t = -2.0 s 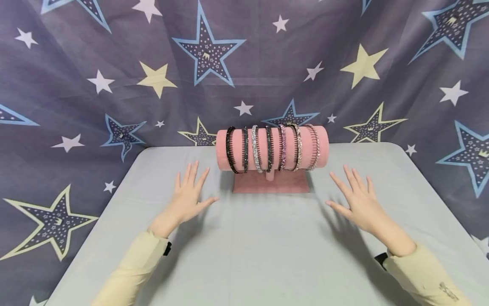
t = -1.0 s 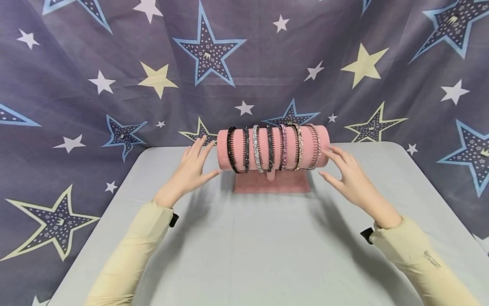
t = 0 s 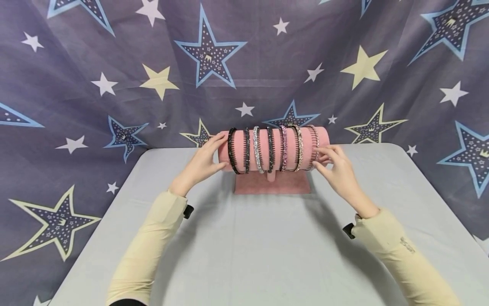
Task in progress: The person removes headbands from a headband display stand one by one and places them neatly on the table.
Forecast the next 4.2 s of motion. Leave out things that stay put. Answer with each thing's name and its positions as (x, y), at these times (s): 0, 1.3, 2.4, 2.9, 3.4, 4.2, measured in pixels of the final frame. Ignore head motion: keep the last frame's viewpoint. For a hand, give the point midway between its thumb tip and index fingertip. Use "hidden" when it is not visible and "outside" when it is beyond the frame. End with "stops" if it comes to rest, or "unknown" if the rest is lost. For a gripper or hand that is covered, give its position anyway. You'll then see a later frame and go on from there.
thin pink beaded headband: (316, 148) (325, 147) (337, 146) (348, 152) (349, 169) (345, 186)
right hand: (309, 157) (323, 148) (342, 144) (357, 146) (360, 157) (353, 167)

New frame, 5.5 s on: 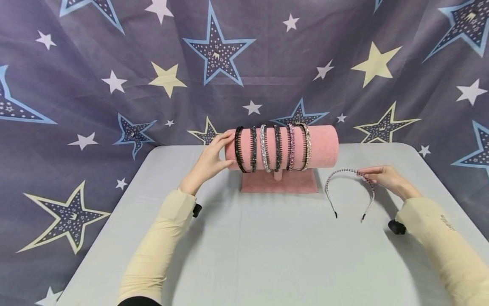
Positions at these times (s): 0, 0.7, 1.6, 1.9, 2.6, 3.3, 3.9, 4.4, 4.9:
right hand: (355, 173) (353, 175) (349, 165) (347, 162) (338, 159) (316, 159) (304, 157) (300, 155) (299, 155)

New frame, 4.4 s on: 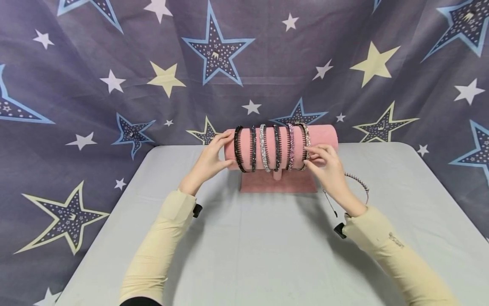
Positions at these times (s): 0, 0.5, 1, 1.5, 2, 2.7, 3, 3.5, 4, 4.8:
black toothed headband with gold rhinestones: (307, 146) (307, 146) (307, 146) (311, 146) (318, 145) (329, 145) (332, 145) (335, 144) (337, 145) (344, 145)
right hand: (299, 155) (299, 154) (301, 153) (305, 151) (313, 151) (323, 151) (325, 150) (329, 150) (334, 150) (346, 148)

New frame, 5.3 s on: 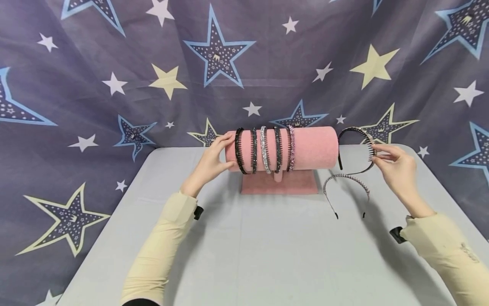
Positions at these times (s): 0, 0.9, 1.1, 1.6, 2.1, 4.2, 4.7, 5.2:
black toothed headband with gold rhinestones: (356, 151) (384, 167) (387, 170) (394, 177) (401, 184) hidden (400, 196) (400, 196)
right hand: (367, 152) (400, 160) (403, 161) (409, 167) (418, 175) unknown

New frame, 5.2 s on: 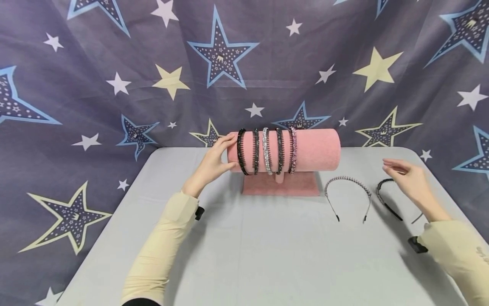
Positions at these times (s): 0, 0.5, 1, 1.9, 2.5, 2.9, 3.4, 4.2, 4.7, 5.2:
black toothed headband with purple rhinestones: (293, 150) (293, 150) (293, 150) (293, 150) (293, 150) (292, 150) (294, 150) (309, 149) (318, 149) (326, 150)
right hand: (378, 163) (351, 155) (320, 158) (290, 158) (286, 155) (285, 154) (287, 153) (303, 153) (312, 153) (320, 152)

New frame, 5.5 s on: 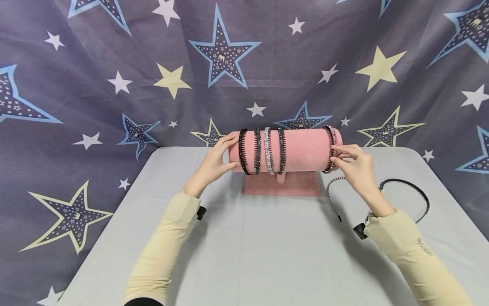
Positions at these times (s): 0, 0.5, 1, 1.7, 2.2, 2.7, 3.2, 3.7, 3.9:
black toothed headband with purple rhinestones: (333, 150) (338, 149) (342, 149) (349, 150) (356, 156) (365, 169) (376, 184) (383, 204) (388, 211)
right hand: (327, 152) (334, 151) (341, 151) (349, 148) (363, 150) (381, 158) (387, 168) (387, 180) (389, 185)

